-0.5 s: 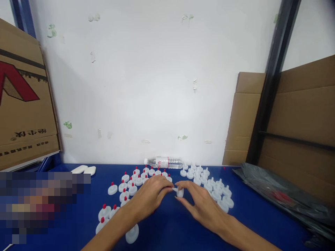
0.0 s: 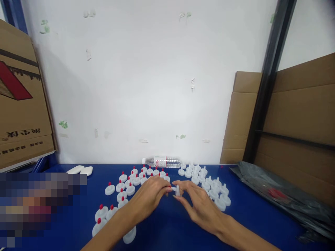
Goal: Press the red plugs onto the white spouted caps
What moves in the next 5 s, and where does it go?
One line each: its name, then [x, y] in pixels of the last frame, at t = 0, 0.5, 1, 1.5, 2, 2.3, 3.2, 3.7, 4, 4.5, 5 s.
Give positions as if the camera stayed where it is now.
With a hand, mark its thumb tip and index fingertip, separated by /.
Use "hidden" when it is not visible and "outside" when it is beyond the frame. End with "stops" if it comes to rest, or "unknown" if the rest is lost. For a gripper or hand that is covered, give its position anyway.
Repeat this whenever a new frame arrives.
white spouted cap: [177, 190] [174, 193] [180, 189] [177, 182] [173, 173] stops
white spouted cap: hidden hidden hidden hidden hidden hidden [175, 201] [177, 191] [179, 194] [181, 200] [180, 193]
small red plug: [171, 188] [175, 186] [178, 183] [178, 177] [173, 169] stops
small red plug: hidden hidden hidden hidden hidden hidden [170, 192] [171, 189] [172, 193] [174, 197] [176, 185]
left hand: [171, 187]/[171, 194] [171, 187]/[170, 195] [158, 202]/[155, 200] [158, 201]/[155, 203] [159, 189]/[158, 193] [159, 190]/[160, 190] [171, 193]/[173, 196] [173, 188]/[172, 195] [176, 190]/[171, 205] [177, 194]/[170, 211] [162, 192]/[159, 197]
right hand: [181, 197]/[179, 198] [176, 199]/[173, 202] [178, 199]/[176, 189] [180, 191]/[181, 189] [182, 187]/[182, 174] [183, 186]/[181, 178] [176, 206]/[171, 206] [183, 197]/[179, 200] [187, 202]/[180, 207] [186, 206]/[182, 211] [176, 202]/[172, 191]

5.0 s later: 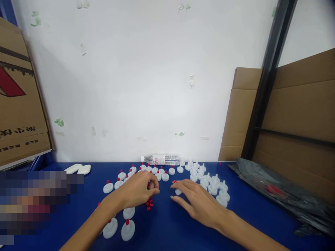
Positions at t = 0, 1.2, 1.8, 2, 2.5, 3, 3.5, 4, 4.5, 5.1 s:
white spouted cap: hidden [188, 180] [176, 190] [178, 188] [178, 191] [184, 175] [183, 181] stops
white spouted cap: hidden hidden hidden hidden hidden hidden [194, 192] [185, 185] [181, 187] [182, 187]
small red plug: hidden hidden [171, 184] [172, 185] [177, 176] [182, 169] [183, 176] stops
left hand: [161, 190]/[157, 195] [163, 182]/[166, 184] [173, 185]/[172, 187] [173, 186]/[174, 188] [174, 188]/[171, 204] [157, 201]/[146, 206] [150, 208]/[148, 212] [160, 185]/[164, 187] [169, 186]/[176, 185] [174, 183]/[176, 191]
right hand: [174, 199]/[170, 188] [184, 185]/[185, 182] [178, 197]/[172, 194] [180, 194]/[175, 191] [186, 198]/[177, 202] [184, 181]/[179, 175] [190, 183]/[197, 186] [185, 188]/[184, 181] [179, 193]/[178, 185] [179, 193]/[177, 179]

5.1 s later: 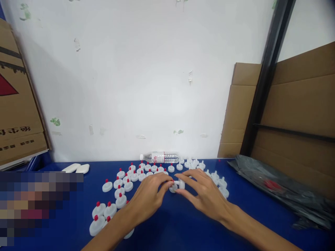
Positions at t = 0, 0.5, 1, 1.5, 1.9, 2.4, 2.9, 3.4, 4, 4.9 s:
white spouted cap: [181, 185] [179, 186] [190, 182] [186, 188] stops
white spouted cap: hidden hidden hidden [200, 175] [190, 173] [180, 182] [180, 186] [178, 188] [176, 187] [162, 186]
small red plug: [173, 183] [180, 179] [187, 177] [186, 182] stops
small red plug: hidden hidden hidden hidden hidden [173, 183] [174, 184] hidden hidden [162, 180]
left hand: [172, 181]/[175, 189] [171, 181]/[170, 193] [152, 194]/[152, 194] [149, 194]/[151, 199] [159, 180]/[159, 183] [170, 185]/[174, 185] [171, 185]/[175, 187] [171, 183]/[172, 196] [175, 184]/[170, 202] [154, 175]/[156, 175]
right hand: [178, 190]/[175, 177] [177, 191]/[174, 182] [186, 178]/[188, 179] [196, 172]/[201, 175] [193, 176]/[189, 171] [180, 188]/[174, 172] [178, 193]/[172, 178] [180, 194]/[173, 184] [182, 195]/[173, 189] [193, 165]/[200, 177]

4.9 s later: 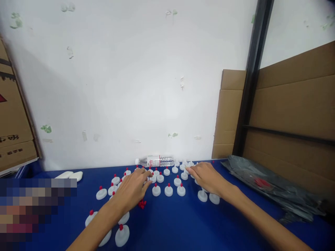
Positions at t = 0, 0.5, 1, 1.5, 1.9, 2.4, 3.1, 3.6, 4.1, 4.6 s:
white spouted cap: hidden hidden [176, 187] [175, 187] [174, 186] [171, 190] [148, 187] stops
white spouted cap: hidden hidden hidden hidden hidden hidden [199, 180] [186, 167] [177, 181] [175, 185]
small red plug: hidden hidden hidden [168, 186] [166, 185] hidden hidden [147, 182] stops
small red plug: hidden hidden hidden hidden hidden hidden hidden hidden [152, 172] [165, 184]
left hand: [150, 180]/[152, 179] [141, 189]/[144, 194] [160, 182]/[162, 181] [167, 188]/[172, 189] [167, 185]/[169, 191] [169, 185]/[169, 196] [146, 179]/[149, 178] [138, 184]/[138, 192] [152, 174]/[155, 172] [167, 181]/[167, 183]
right hand: [188, 167]/[195, 179] [188, 169]/[195, 180] [177, 194]/[168, 184] [176, 194]/[167, 178] [176, 193]/[168, 177] [173, 196]/[165, 181] [195, 174]/[199, 179] [185, 170]/[183, 166] [177, 187]/[172, 174] [176, 194]/[169, 182]

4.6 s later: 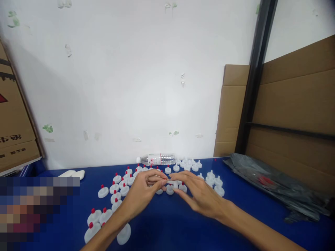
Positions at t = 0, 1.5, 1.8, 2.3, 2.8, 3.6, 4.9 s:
white spouted cap: [175, 184] [170, 179] [166, 182] [166, 182] [166, 182] hidden hidden
white spouted cap: hidden hidden hidden [197, 180] [184, 169] [175, 188] [168, 179]
small red plug: [166, 183] [164, 175] [162, 178] [162, 178] hidden hidden hidden
left hand: [168, 179]/[168, 182] [145, 203]/[146, 199] [136, 205]/[143, 208] [155, 205]/[159, 197] [158, 197]/[163, 193] [167, 189]/[172, 189] [163, 174]/[163, 180]
right hand: [177, 192]/[170, 181] [177, 188]/[168, 177] [189, 167]/[189, 167] [194, 178]/[200, 179] [183, 172]/[182, 166] [174, 195]/[168, 184] [170, 193]/[168, 169]

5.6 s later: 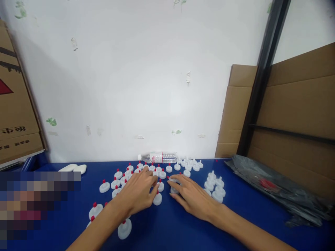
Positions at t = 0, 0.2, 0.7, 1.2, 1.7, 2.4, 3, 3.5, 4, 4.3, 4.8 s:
white spouted cap: hidden hidden hidden hidden [209, 184] [201, 179] [176, 181] [177, 181] [176, 185] [176, 186] [186, 174]
small red plug: hidden hidden hidden hidden hidden hidden [170, 179] [170, 178] [170, 181] [170, 183] [186, 169]
left hand: [157, 183]/[154, 189] [156, 180]/[153, 187] [141, 189]/[143, 194] [137, 192]/[142, 199] [149, 181]/[148, 185] [157, 175]/[162, 175] [169, 180]/[172, 178] [169, 179]/[173, 180] [168, 182]/[170, 188] [169, 184]/[167, 196] [137, 214]/[145, 218]
right hand: [173, 196]/[167, 183] [176, 189]/[168, 186] [172, 193]/[168, 189] [178, 183]/[175, 182] [200, 176]/[206, 177] [201, 177]/[202, 178] [177, 187]/[172, 177] [177, 187]/[172, 176] [177, 191]/[171, 176] [177, 194]/[170, 179] [189, 171]/[186, 168]

